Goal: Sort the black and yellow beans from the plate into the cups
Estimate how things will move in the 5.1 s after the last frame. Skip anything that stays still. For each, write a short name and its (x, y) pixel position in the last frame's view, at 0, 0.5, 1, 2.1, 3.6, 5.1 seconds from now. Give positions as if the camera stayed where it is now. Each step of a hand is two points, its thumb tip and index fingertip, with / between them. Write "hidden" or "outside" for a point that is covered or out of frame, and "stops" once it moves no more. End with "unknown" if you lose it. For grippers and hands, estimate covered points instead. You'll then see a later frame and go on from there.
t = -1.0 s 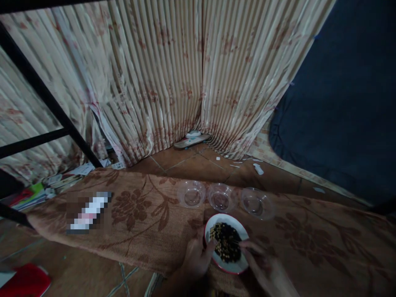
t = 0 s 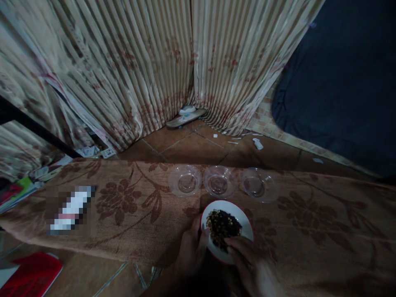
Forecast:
metal tweezers: (234, 243) (245, 242) (248, 250) (226, 253) (243, 252) (224, 266)
right hand: (233, 249)/(225, 244) (243, 243)/(236, 238) (245, 252)/(238, 250) (226, 254)/(219, 247) (240, 254)/(233, 248) (221, 266)/(211, 257)

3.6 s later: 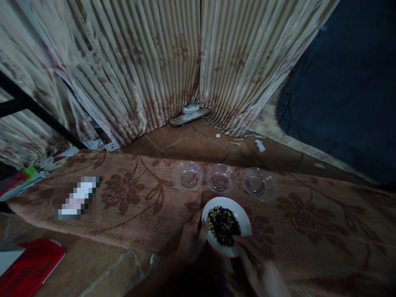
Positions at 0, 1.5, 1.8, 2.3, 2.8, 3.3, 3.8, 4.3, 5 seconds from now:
metal tweezers: (241, 246) (223, 257) (249, 243) (251, 229) stops
right hand: (239, 247)/(232, 242) (220, 257)/(210, 249) (242, 242)/(236, 235) (248, 230)/(246, 226) (245, 231)/(242, 226) stops

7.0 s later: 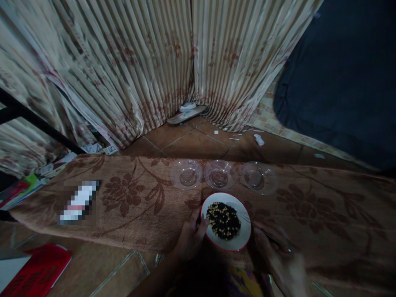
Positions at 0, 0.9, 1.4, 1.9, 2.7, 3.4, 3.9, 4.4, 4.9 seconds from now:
metal tweezers: (264, 233) (255, 228) (254, 228) (246, 213) (254, 206) (265, 243) (263, 241) (268, 243) (294, 201)
black bean: hidden hidden hidden (221, 197) (182, 175) stops
right hand: (257, 231)/(253, 227) (251, 230)/(247, 225) (251, 231)/(246, 225) (240, 213)/(235, 209) (244, 206)/(242, 201) (261, 244)/(257, 240) (260, 243)/(254, 238) (262, 243)/(257, 238) (285, 200)/(282, 197)

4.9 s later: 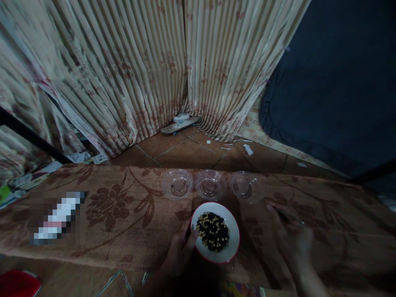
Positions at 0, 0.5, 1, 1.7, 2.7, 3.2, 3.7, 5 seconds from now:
metal tweezers: (277, 210) (273, 215) (251, 229) (248, 238) (241, 236) (239, 234) (240, 235) (199, 192)
right hand: (269, 208)/(266, 206) (264, 213)/(263, 209) (249, 229)/(250, 228) (247, 235)/(243, 234) (236, 235)/(232, 231) (233, 234)/(229, 231) (235, 235)/(232, 232) (193, 193)/(191, 190)

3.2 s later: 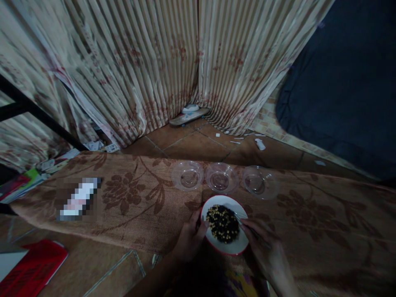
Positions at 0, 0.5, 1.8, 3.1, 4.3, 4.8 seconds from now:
metal tweezers: (251, 229) (251, 229) (211, 184) (258, 235) (259, 226) (216, 186)
right hand: (244, 228)/(239, 224) (246, 229)/(242, 226) (205, 184)/(203, 182) (250, 233)/(248, 230) (251, 227)/(248, 223) (212, 184)/(208, 182)

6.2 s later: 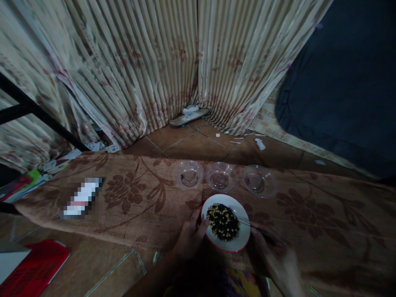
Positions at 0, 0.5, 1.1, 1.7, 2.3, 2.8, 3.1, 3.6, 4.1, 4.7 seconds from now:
metal tweezers: (260, 231) (259, 232) (259, 232) (259, 233) (259, 232) (254, 228) (254, 228) (254, 228) (259, 226) (250, 194)
right hand: (253, 230)/(250, 227) (252, 230)/(249, 228) (253, 231)/(249, 228) (253, 231)/(249, 228) (252, 231)/(249, 229) (249, 228)/(246, 224) (248, 228)/(245, 225) (248, 228)/(245, 224) (252, 225)/(249, 221) (247, 193)/(244, 191)

